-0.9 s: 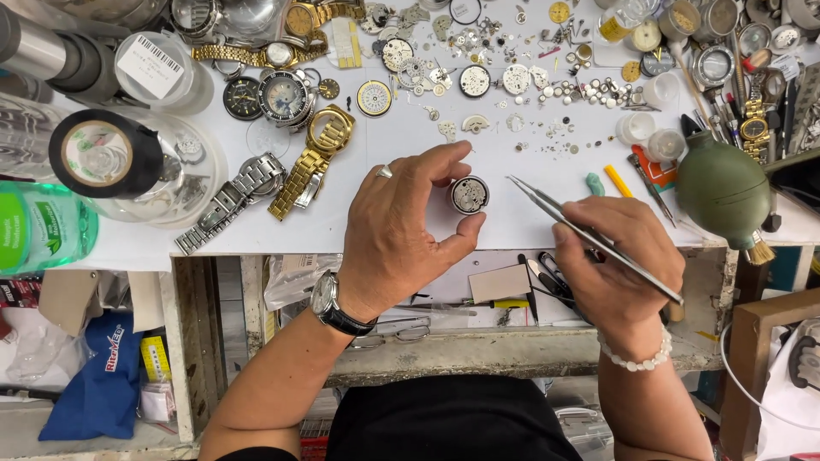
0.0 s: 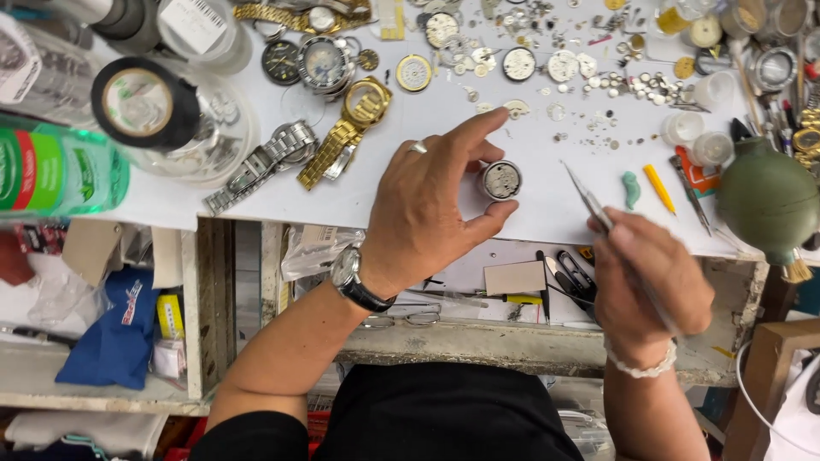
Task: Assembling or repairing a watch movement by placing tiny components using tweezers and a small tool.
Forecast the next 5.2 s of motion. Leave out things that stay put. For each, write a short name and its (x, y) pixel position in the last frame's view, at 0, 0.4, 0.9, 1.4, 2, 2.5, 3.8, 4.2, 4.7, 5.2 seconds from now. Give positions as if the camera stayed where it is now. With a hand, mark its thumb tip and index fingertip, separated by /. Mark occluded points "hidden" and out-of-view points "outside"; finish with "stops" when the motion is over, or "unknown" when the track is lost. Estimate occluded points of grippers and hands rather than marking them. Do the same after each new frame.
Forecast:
metal tweezers: (620, 246) (564, 270) (553, 272) (549, 271) (557, 273) (593, 247) (581, 254) (581, 254) (584, 256) (551, 264)
left hand: (510, 205)/(497, 120) (512, 207)/(495, 121) (516, 206)/(492, 119) (515, 205)/(493, 117) (508, 205)/(495, 118) (490, 204)/(495, 107) (493, 200)/(492, 110) stops
right hand: (602, 236)/(618, 234) (551, 264)/(557, 264) (539, 263)/(543, 264) (538, 266)/(540, 263) (540, 261)/(548, 260) (559, 241)/(573, 219) (548, 245)/(560, 229) (550, 245)/(563, 229) (552, 248)/(565, 231) (531, 252)/(545, 243)

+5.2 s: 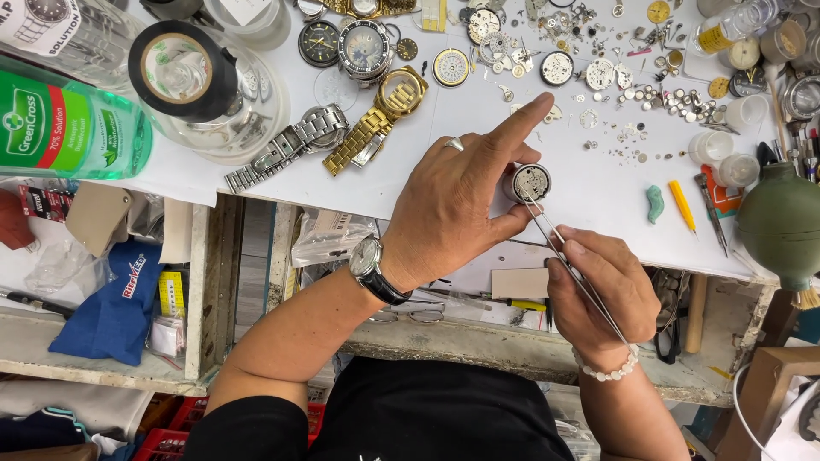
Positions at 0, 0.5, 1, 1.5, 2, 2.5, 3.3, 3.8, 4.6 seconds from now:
metal tweezers: (577, 270) (579, 275) (573, 274) (572, 278) (656, 279) (638, 280) (651, 246) (625, 233) (630, 265)
tiny watch component: hidden hidden hidden hidden hidden hidden hidden (605, 138) (600, 181)
left hand: (524, 203)/(539, 110) (530, 206)/(538, 111) (531, 205)/(539, 112) (531, 206)/(539, 113) (540, 202)/(549, 107) (548, 220)/(553, 101) (549, 211)/(553, 96) (546, 198)/(540, 96) (547, 191)/(545, 101)
right hand: (556, 257)/(573, 249) (560, 263)/(574, 254) (554, 262)/(570, 256) (554, 263)/(569, 257) (654, 281)/(660, 251) (628, 276)/(638, 251) (633, 229)/(655, 216) (613, 218)/(628, 209) (618, 261)/(637, 266)

